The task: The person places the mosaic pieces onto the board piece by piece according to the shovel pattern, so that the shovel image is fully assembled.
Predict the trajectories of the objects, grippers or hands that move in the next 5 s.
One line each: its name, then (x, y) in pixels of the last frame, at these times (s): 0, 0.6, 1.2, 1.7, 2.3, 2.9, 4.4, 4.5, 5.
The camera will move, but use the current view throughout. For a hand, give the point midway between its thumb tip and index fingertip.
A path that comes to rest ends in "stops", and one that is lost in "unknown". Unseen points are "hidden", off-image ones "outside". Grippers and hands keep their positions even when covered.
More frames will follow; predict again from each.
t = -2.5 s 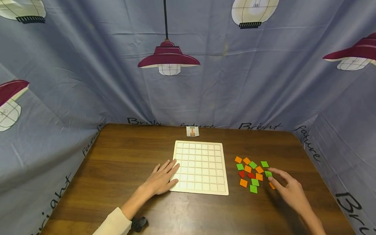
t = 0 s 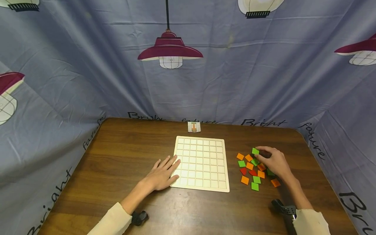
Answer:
green square tile: (256, 151) (226, 144) (208, 145) (206, 141) stops
green square tile: (270, 173) (270, 173) (270, 173) (270, 173) (270, 173) (270, 173) (271, 172) (271, 172) (270, 165)
right hand: (260, 152) (230, 144) (211, 145) (209, 142) (209, 142) (230, 140) (274, 172) (274, 173) (273, 166)

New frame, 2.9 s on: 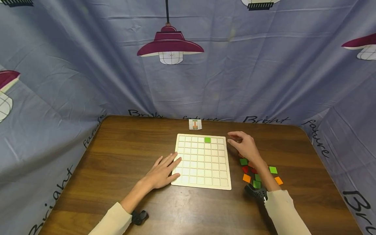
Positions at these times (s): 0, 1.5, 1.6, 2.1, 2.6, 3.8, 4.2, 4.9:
green square tile: (273, 170) (273, 170) (274, 170) (272, 163) (250, 146) (203, 138) stops
right hand: (232, 138) (277, 171) (276, 171) (275, 164) (252, 147) (206, 139) stops

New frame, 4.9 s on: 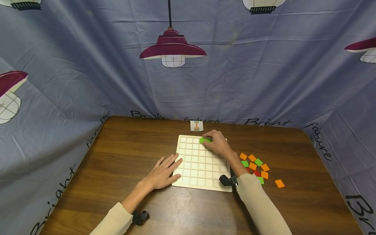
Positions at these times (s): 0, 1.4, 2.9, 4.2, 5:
green square tile: (258, 163) (258, 162) (228, 141) (197, 140) (196, 140)
right hand: (206, 140) (264, 163) (233, 143) (201, 140) (200, 140)

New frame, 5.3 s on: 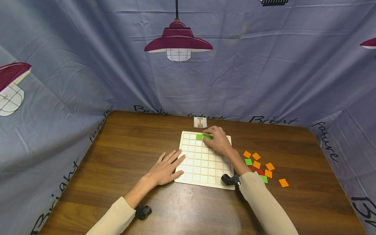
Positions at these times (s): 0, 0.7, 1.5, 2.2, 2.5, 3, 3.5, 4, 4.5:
orange square tile: (256, 156) (256, 156) (256, 156) (257, 155) (257, 155) (258, 155) (248, 145) (222, 141) (207, 142)
right hand: (206, 136) (239, 140) (259, 154) (262, 156) (263, 157) (264, 157) (253, 146) (227, 142) (212, 142)

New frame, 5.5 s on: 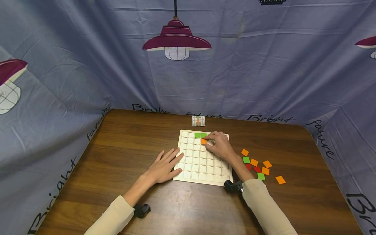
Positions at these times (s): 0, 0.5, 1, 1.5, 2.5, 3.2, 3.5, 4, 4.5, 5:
orange square tile: (245, 152) (245, 152) hidden hidden (245, 152) (245, 151) (245, 150) (244, 149) (220, 145) (205, 147)
right hand: (208, 142) (209, 143) (225, 142) (246, 148) (251, 152) (249, 151) (249, 151) (248, 150) (223, 146) (208, 148)

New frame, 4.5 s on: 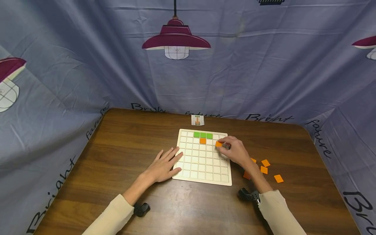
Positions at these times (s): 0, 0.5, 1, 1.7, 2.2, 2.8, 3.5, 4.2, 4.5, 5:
orange square tile: (219, 144) (204, 146) stops
right hand: (222, 145) (207, 147) (205, 148) (206, 146) (226, 144) (263, 150) (271, 160) stops

